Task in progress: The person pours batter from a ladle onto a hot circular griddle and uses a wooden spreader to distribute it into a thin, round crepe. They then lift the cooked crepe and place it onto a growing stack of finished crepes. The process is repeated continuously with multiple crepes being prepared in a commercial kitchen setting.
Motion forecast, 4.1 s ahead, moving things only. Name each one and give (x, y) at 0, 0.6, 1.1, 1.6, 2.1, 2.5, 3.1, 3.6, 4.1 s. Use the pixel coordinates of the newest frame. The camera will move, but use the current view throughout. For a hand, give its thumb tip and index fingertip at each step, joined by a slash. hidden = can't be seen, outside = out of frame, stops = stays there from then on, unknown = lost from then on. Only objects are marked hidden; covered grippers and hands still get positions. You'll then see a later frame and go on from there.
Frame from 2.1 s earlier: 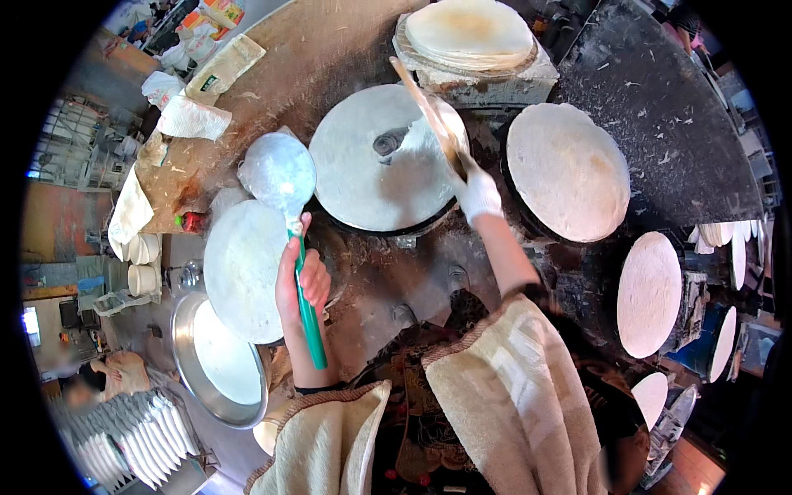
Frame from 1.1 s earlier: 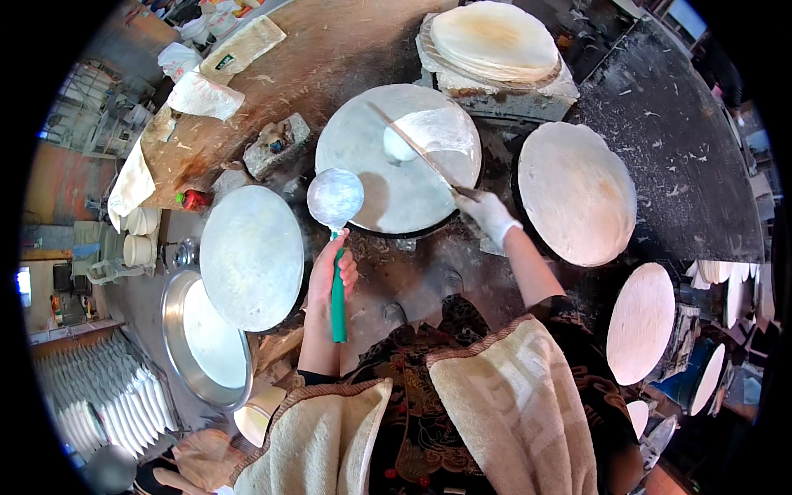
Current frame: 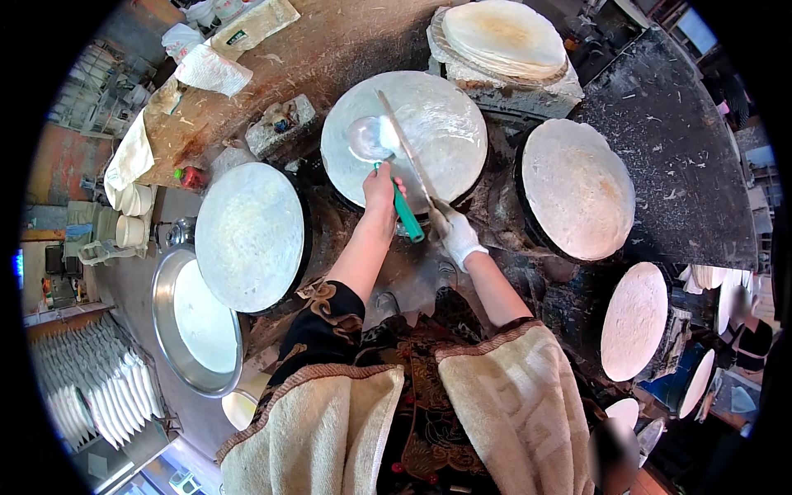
metal ladle with green handle: (372, 140) (314, 93) (419, 203) (427, 172) (445, 165) (445, 167) (398, 190) (379, 183) (354, 176)
long flat wooden spreader: (412, 158) (413, 167) (370, 222) (397, 218) (413, 208) (415, 211) (385, 246) (361, 236) (349, 227)
round crepe with golden spot: (578, 188) (578, 188) (578, 188) (578, 188) (578, 188) (578, 188) (564, 186) (609, 155) (585, 25)
left hand: (383, 162)/(388, 168) (321, 145)/(338, 137) (403, 246)/(411, 238) (413, 226)/(422, 211) (430, 216)/(436, 204) (429, 215)/(435, 204) (400, 242)/(407, 227) (376, 241)/(385, 224) (356, 232)/(361, 217)
right hand: (434, 208)/(433, 197) (430, 232)/(434, 220) (419, 257)/(417, 248) (501, 207)/(499, 203) (518, 233)/(514, 232) (618, 220)/(612, 225) (622, 185)/(628, 194) (661, 127)/(669, 126) (609, 3)/(617, 4)

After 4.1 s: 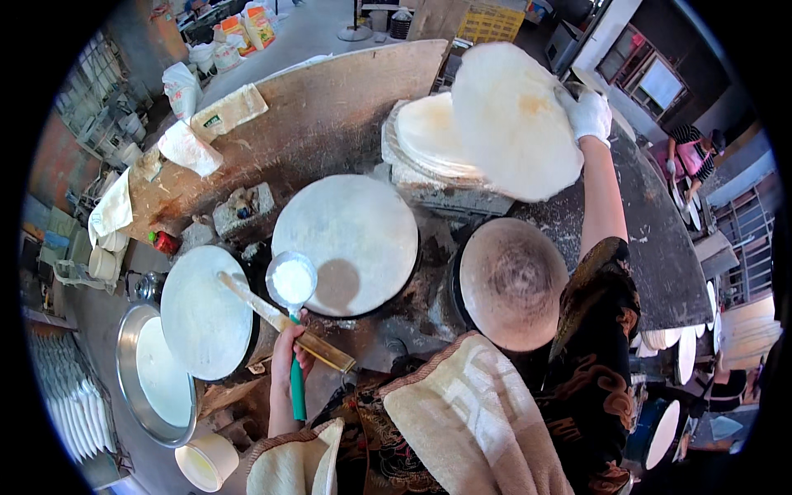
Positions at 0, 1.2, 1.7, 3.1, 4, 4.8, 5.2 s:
metal ladle with green handle: (291, 280) (262, 292) (170, 370) hidden (180, 275) (543, 304) (552, 288)
long flat wooden spreader: (285, 324) (265, 333) (166, 342) (66, 357) (332, 283) (529, 347) (512, 355)
round crepe with golden spot: (515, 121) (444, 135) stops
left hand: (290, 329)/(296, 316) (286, 335)/(288, 334) (192, 388)/(199, 380) (61, 399)/(66, 404) (172, 322)/(185, 320) (519, 315)/(517, 316) (524, 277)/(537, 271)
right hand: (542, 93)/(552, 90) (379, 193)/(376, 179) (210, 360)/(209, 349) (87, 356)/(98, 360) (392, 375)/(397, 352) (492, 386)/(485, 382) (473, 382)/(476, 380)

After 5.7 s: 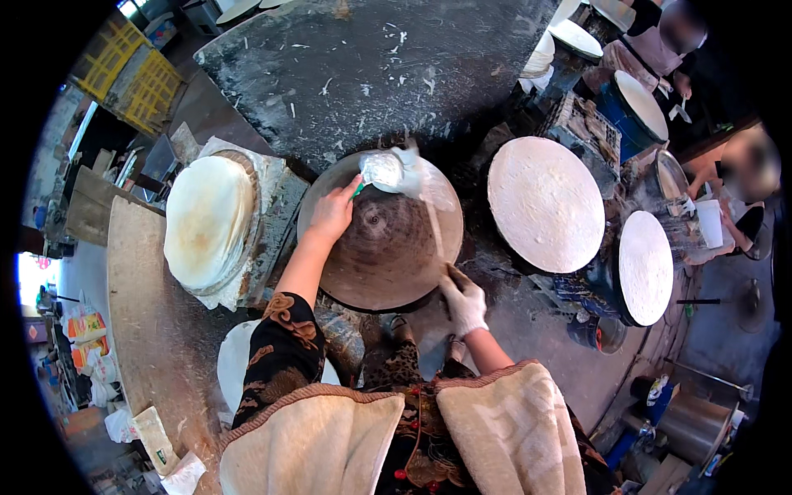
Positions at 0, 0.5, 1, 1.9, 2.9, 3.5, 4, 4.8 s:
metal ladle with green handle: (381, 171) (342, 178) (312, 215) (318, 274) (372, 302) (235, 407) (224, 372) (227, 392)
long flat wooden spreader: (436, 226) (428, 219) (426, 185) (381, 182) (362, 245) (396, 220) (434, 237) (407, 246)
left hand: (349, 202)/(361, 176) (321, 217)/(322, 189) (310, 261)/(300, 233) (338, 315)/(316, 299) (374, 354)/(349, 342) (282, 417)/(270, 406) (278, 396)/(267, 375) (275, 416)/(271, 394)
right hand: (442, 277)/(446, 270) (439, 251)/(441, 247) (444, 223)/(442, 223) (418, 195)/(414, 195) (413, 205)/(412, 206) (433, 181)/(431, 184) (504, 204)/(500, 197) (440, 290)/(445, 281)

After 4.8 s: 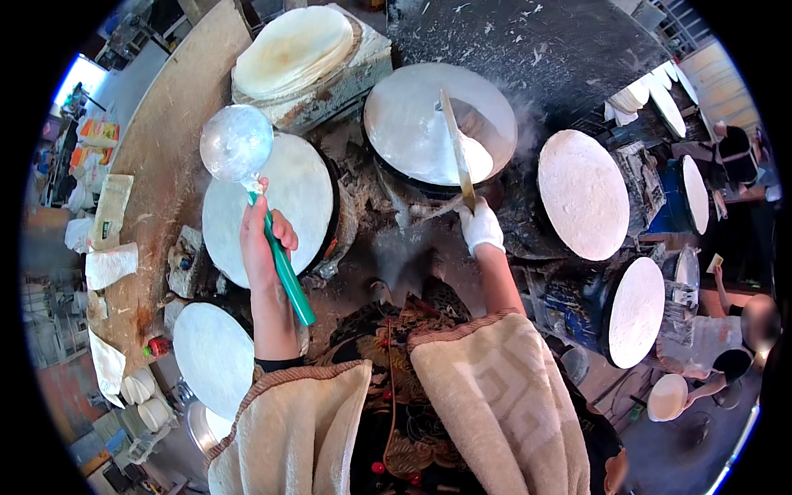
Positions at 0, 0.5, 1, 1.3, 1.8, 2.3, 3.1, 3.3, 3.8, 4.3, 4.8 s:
metal ladle with green handle: (236, 145) (283, 116) (331, 105) (346, 104) (365, 103) (394, 135) (401, 101) (414, 103) (406, 102) (343, 44) (340, 211)
long flat wooden spreader: (458, 151) (472, 149) (478, 159) (486, 131) (481, 120) (504, 149) (504, 147) (445, 144) (446, 123) (447, 151) (469, 216)
left hand: (261, 195)/(270, 178) (293, 174)/(303, 159) (325, 167)/(335, 151) (340, 165)/(352, 152) (354, 167)/(365, 152) (384, 181)/(393, 175) (399, 123)/(398, 130) (418, 128)/(417, 133) (411, 123)/(416, 131) (348, 110)/(369, 97) (336, 246)/(349, 243)
right hand: (465, 203)/(471, 202) (483, 191)/(489, 191) (489, 194)/(493, 192) (510, 182)/(515, 184) (488, 170)/(499, 161) (492, 185)/(490, 182) (494, 191)/(494, 185) (451, 189)/(452, 183) (472, 175)/(467, 171) (456, 212)/(460, 200) (489, 291)/(498, 271)

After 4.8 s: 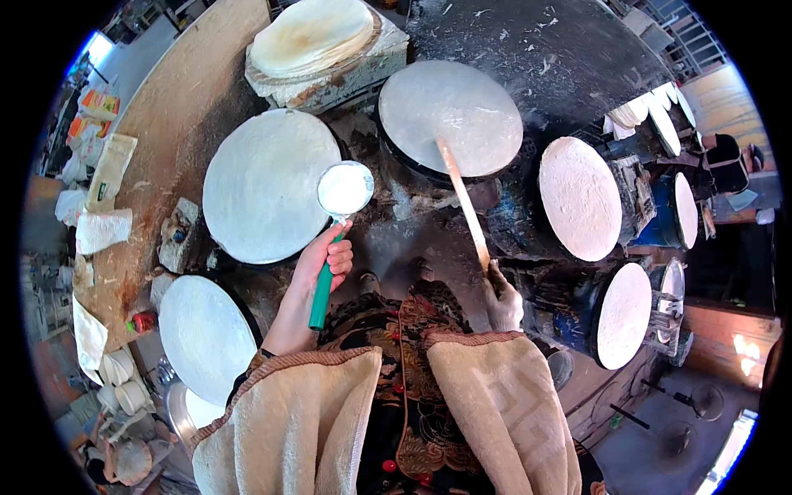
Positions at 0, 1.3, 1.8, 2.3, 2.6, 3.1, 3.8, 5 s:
metal ladle with green handle: (345, 189) (415, 211) (414, 254) (471, 252) (470, 251) (479, 261) (420, 293) (396, 297)
long flat wooden spreader: (468, 208) (372, 250) (392, 311) (438, 297) (438, 295) (449, 303) (404, 338) (383, 340)
left hand: (338, 224)/(351, 222) (393, 270)/(396, 251) (407, 313)/(408, 289) (448, 303)/(454, 285) (449, 300)/(455, 283) (460, 310)/(465, 295) (422, 341)/(422, 325) (402, 347)/(401, 330)
right hand: (484, 282)/(492, 264) (433, 263)/(430, 257) (510, 233)/(512, 221) (553, 301)/(546, 300) (567, 324)/(568, 322) (599, 361)/(597, 358) (553, 248)/(574, 230) (548, 218)/(551, 210)

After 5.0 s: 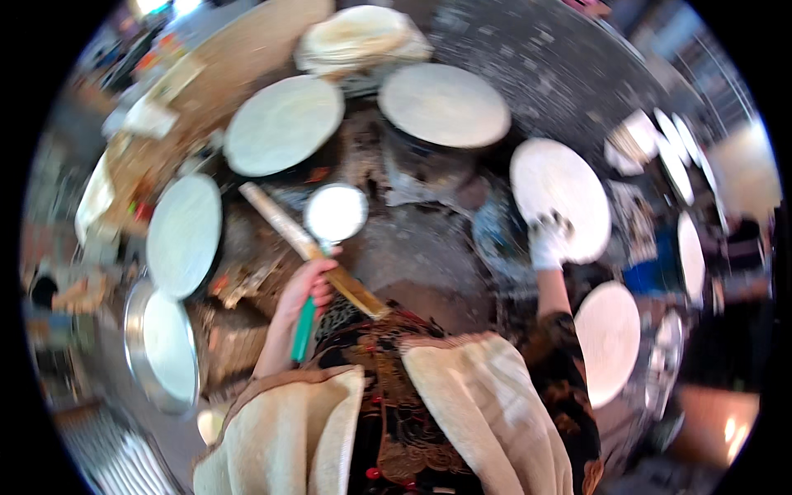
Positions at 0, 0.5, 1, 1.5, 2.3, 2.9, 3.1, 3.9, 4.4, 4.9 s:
metal ladle with green handle: (335, 214) (336, 216) (335, 222) (339, 236) (356, 227) (377, 208) (372, 208) (378, 209) (367, 209) (322, 185)
long flat wooden spreader: (312, 252) (312, 259) (312, 265) (320, 277) (331, 267) (344, 244) (340, 243) (346, 245) (338, 249) (296, 224)
round white crepe: (561, 199) (561, 199) (561, 199) (561, 199) (561, 199) (561, 199) (561, 199) (557, 198) (574, 164) (548, 126)
left hand: (326, 264)/(333, 254) (316, 264)/(326, 252) (323, 274)/(332, 261) (333, 286)/(339, 274) (343, 276)/(350, 265) (356, 255)/(365, 246) (352, 256)/(362, 245) (358, 257)/(369, 247) (350, 257)/(358, 246) (318, 235)/(325, 222)
right hand: (531, 228)/(535, 221) (521, 232)/(525, 225) (498, 261)/(496, 269) (495, 255)/(493, 252) (494, 267)/(492, 266) (519, 243)/(546, 224) (522, 241)/(539, 222) (532, 234)/(537, 223) (603, 179)/(610, 179) (581, 89)/(584, 87)

